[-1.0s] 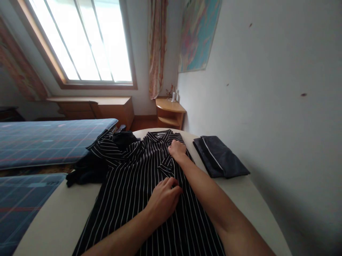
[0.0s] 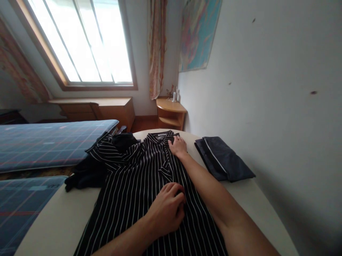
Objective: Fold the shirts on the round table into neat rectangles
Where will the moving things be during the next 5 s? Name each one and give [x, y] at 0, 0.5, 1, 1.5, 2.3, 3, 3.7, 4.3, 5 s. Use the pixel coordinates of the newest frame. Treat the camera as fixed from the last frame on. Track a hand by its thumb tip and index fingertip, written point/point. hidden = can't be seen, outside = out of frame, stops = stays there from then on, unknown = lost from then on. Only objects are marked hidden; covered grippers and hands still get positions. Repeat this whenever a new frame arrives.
black shirt with white stripes: [154, 186] [151, 182] [152, 180] [152, 181] [154, 185] [157, 186] [159, 200] [164, 195] [160, 192]
left hand: [178, 207]/[185, 206] [178, 210]/[186, 205] [180, 211]/[187, 205] [179, 211]/[186, 205] [183, 201]/[187, 201] outside/[207, 218] outside [170, 205]/[172, 185] [113, 142]/[110, 145]
right hand: [169, 141]/[173, 137] [170, 139]/[170, 136] [176, 133]/[175, 134] [173, 132]/[173, 133] [163, 150]/[167, 145] [171, 142]/[170, 141] [181, 156]/[179, 153] [181, 157]/[183, 152] [181, 156]/[183, 151]

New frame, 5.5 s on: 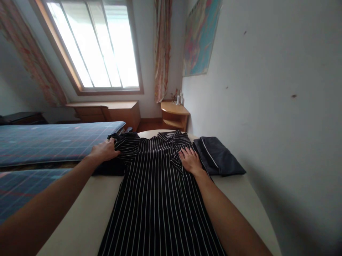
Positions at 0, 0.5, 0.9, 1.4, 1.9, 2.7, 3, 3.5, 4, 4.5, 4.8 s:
black shirt with white stripes: [159, 183] [160, 184] [160, 186] [161, 188] [160, 188] [162, 184] [159, 180] [162, 173] [162, 174] [162, 178] [164, 179]
left hand: [119, 150]/[114, 143] [98, 127]/[94, 128] [108, 133]/[100, 132] [113, 131]/[108, 128] [115, 132]/[111, 129] [152, 168]/[152, 161] [154, 187]/[160, 173] [154, 189]/[162, 173] [146, 177]/[151, 176] [149, 171]/[149, 167] [136, 168]/[138, 158]

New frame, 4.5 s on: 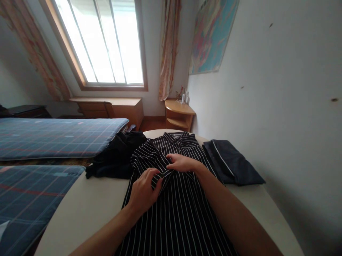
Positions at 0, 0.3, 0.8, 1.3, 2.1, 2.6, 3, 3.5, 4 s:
left hand: [158, 177]/[158, 172] [143, 171]/[145, 161] [139, 170]/[141, 162] [137, 175]/[144, 165] [133, 172]/[141, 168] [137, 171]/[140, 169] [161, 184]/[167, 174] [188, 187]/[193, 176] [193, 187]/[192, 166]
right hand: [166, 168]/[164, 160] [179, 160]/[176, 155] [190, 166]/[183, 156] [178, 158]/[177, 153] [149, 135]/[147, 133] [154, 144]/[151, 138] [190, 153]/[185, 153] [192, 165]/[189, 165] [194, 171]/[195, 171]

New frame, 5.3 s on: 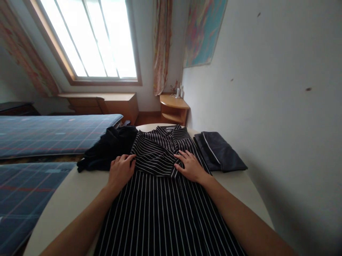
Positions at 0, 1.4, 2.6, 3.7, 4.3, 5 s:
black shirt with white stripes: [166, 178] [160, 177] [171, 176] [171, 173] stops
left hand: [133, 160]/[135, 155] [134, 155]/[131, 150] [158, 165]/[159, 163] [163, 170]/[164, 155] [151, 205]/[150, 203] [147, 202]/[149, 185]
right hand: [175, 165]/[174, 155] [158, 152]/[160, 150] [157, 139]/[154, 131] [170, 158]/[176, 147] [166, 164]/[163, 160] [163, 165]/[161, 155]

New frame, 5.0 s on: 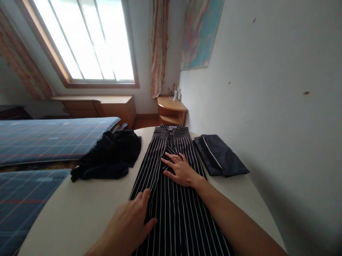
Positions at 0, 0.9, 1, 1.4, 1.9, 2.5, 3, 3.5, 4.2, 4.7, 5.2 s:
left hand: [148, 213]/[149, 194] [135, 204]/[133, 192] [134, 209]/[134, 192] [144, 205]/[151, 185] [156, 243]/[163, 202] [160, 249]/outside outside outside [164, 212]/[170, 189] [162, 202]/[167, 184] [159, 213]/[164, 185]
right hand: [164, 172]/[161, 160] [161, 174]/[161, 160] [161, 174]/[161, 159] [166, 167]/[164, 155] [174, 157]/[170, 153] [176, 160]/[169, 154] [175, 160]/[169, 155] [174, 161]/[170, 155] [172, 163]/[178, 152] [170, 158]/[173, 150] [170, 209]/[176, 206]

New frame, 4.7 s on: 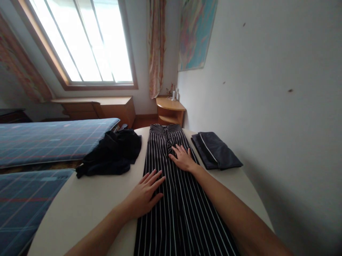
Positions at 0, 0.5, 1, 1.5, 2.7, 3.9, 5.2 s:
left hand: [162, 194]/[167, 178] [160, 203]/[164, 179] [160, 212]/[164, 179] [158, 208]/[164, 180] [166, 223]/[180, 223] [186, 241]/[185, 240] outside
right hand: [169, 154]/[172, 147] [170, 199]/[175, 197] [169, 213]/[174, 206] [176, 217]/[167, 216] [188, 211]/[181, 213] [184, 207]/[174, 197] [184, 198]/[180, 194]

